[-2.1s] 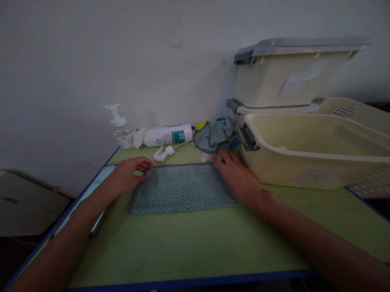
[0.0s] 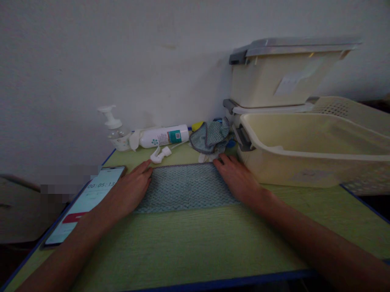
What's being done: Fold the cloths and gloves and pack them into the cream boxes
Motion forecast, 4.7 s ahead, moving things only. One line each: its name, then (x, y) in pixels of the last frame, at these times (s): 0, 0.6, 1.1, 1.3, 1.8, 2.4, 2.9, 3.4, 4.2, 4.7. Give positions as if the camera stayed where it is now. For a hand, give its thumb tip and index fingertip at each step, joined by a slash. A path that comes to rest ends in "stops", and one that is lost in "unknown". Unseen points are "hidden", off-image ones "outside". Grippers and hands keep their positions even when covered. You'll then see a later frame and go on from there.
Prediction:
blue-green textured cleaning cloth: (185, 187) (186, 188) (186, 187) (186, 187) (186, 188) (184, 189) (188, 193) (188, 192) (186, 184) (194, 195)
left hand: (148, 176)/(153, 172) (184, 189)/(183, 171) (178, 190)/(177, 169) (173, 191)/(171, 170) (168, 194)/(167, 174) (152, 192)/(138, 172) (154, 192)/(141, 168) (155, 185)/(146, 165) (164, 141)/(160, 119) (190, 194)/(198, 189)
right hand: (225, 167)/(216, 166) (191, 188)/(186, 170) (194, 191)/(197, 167) (198, 191)/(200, 168) (201, 195)/(200, 176) (209, 195)/(210, 193) (211, 201)/(211, 199) (211, 201)/(211, 199) (206, 219)/(193, 208) (207, 194)/(205, 196)

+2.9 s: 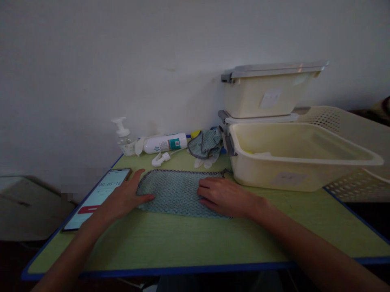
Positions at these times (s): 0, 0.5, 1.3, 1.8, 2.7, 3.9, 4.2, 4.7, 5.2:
blue-green textured cleaning cloth: (182, 193) (182, 192) (179, 184) (186, 193) (187, 193) (189, 199) stops
left hand: (153, 191)/(144, 171) (154, 185)/(148, 168) (164, 147)/(161, 128) (182, 193)/(189, 188) (179, 196)/(181, 202) (172, 233)/(175, 229) (177, 221)/(177, 229) (167, 232)/(176, 230) (166, 232)/(173, 236)
right hand: (201, 200)/(202, 199) (201, 200)/(202, 199) (195, 214)/(185, 205) (198, 193)/(195, 195) (201, 178)/(200, 174) (212, 204)/(209, 206) stops

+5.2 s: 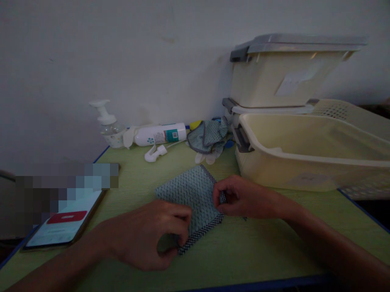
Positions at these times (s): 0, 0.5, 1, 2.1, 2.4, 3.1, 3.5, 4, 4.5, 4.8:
left hand: (165, 244)/(175, 251) (166, 246)/(176, 254) (168, 248)/(180, 254) (186, 237)/(189, 247) (194, 235)/(201, 228) (196, 241)/(207, 194) (197, 243)/(209, 196) (195, 241)/(204, 202) (196, 240)/(202, 199) (196, 239)/(204, 199)
right hand: (221, 208)/(218, 211) (221, 209)/(217, 211) (222, 209)/(218, 211) (221, 202)/(216, 204) (221, 204)/(215, 204) (219, 205)/(217, 200) (204, 186)/(193, 183) (186, 201)/(185, 176) (185, 206)/(187, 175) (186, 205)/(189, 174)

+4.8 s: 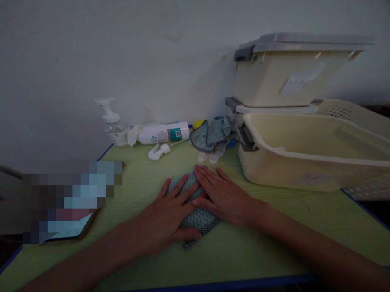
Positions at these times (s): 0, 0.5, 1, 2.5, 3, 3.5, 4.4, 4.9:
left hand: (199, 236)/(207, 197) (198, 231)/(194, 185) (196, 226)/(192, 181) unknown
right hand: (190, 203)/(191, 172) (192, 203)/(196, 171) (193, 200)/(199, 170) (193, 196)/(198, 168) unknown

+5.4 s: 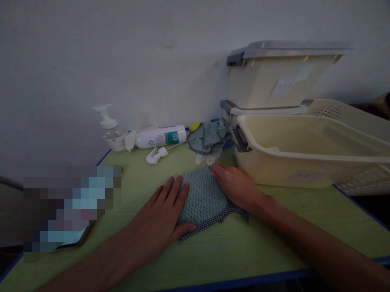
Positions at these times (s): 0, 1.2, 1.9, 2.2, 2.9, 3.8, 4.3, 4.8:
right hand: (211, 173)/(212, 176) (191, 202)/(193, 172) (190, 203)/(195, 172) (191, 201)/(201, 170) (197, 199)/(194, 186) (206, 187)/(199, 188) (198, 199)/(192, 178) (197, 204)/(193, 177)

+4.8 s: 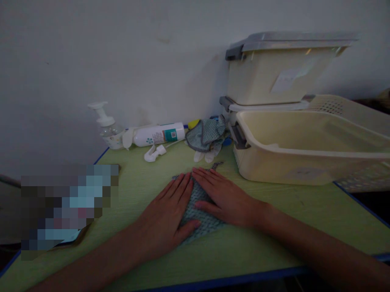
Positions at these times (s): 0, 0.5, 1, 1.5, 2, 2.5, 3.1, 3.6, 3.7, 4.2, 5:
left hand: (197, 219)/(194, 182) (192, 210)/(186, 188) (195, 174)/(199, 168) (191, 182)/(201, 179) (186, 187)/(197, 189) (186, 186)/(197, 189) (188, 185)/(198, 189) (184, 190)/(194, 195) (183, 191)/(192, 195) (196, 178)/(196, 168) (212, 209)/(211, 182)
right hand: (194, 202)/(191, 175) (213, 169)/(205, 171) (205, 179)/(206, 174) (208, 173)/(206, 173) (206, 175)/(207, 168) (208, 174)/(210, 168) (204, 179)/(205, 182) (207, 181)/(204, 187) (204, 182)/(204, 187) (209, 181)/(206, 187) (208, 175)/(204, 174)

